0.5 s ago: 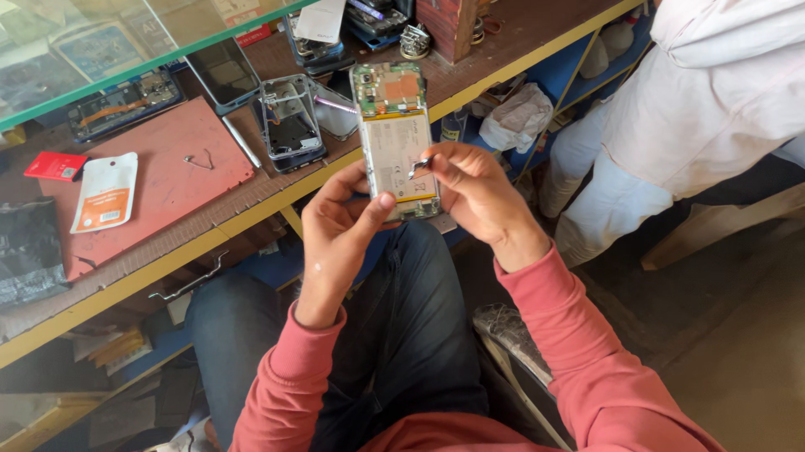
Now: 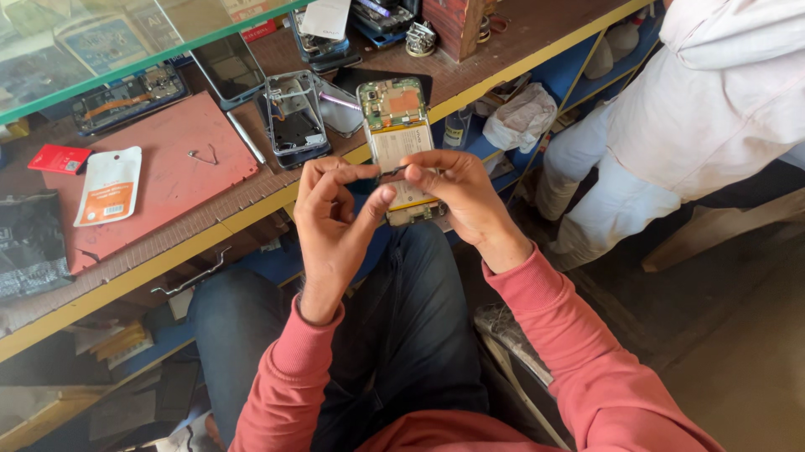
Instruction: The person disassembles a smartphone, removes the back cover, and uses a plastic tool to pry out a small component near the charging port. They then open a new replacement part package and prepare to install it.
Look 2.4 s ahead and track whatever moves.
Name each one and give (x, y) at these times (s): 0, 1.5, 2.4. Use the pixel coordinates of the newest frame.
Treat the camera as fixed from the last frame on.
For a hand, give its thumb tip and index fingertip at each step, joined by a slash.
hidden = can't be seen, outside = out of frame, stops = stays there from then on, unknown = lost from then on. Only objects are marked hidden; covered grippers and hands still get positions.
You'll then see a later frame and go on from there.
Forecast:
small black phone component: (392, 176) (399, 207) (406, 206)
left hand: (388, 189)/(370, 173) (382, 226)/(385, 211) (390, 225)/(391, 203)
right hand: (411, 172)/(404, 164) (424, 190)/(423, 105) (416, 206)/(437, 93)

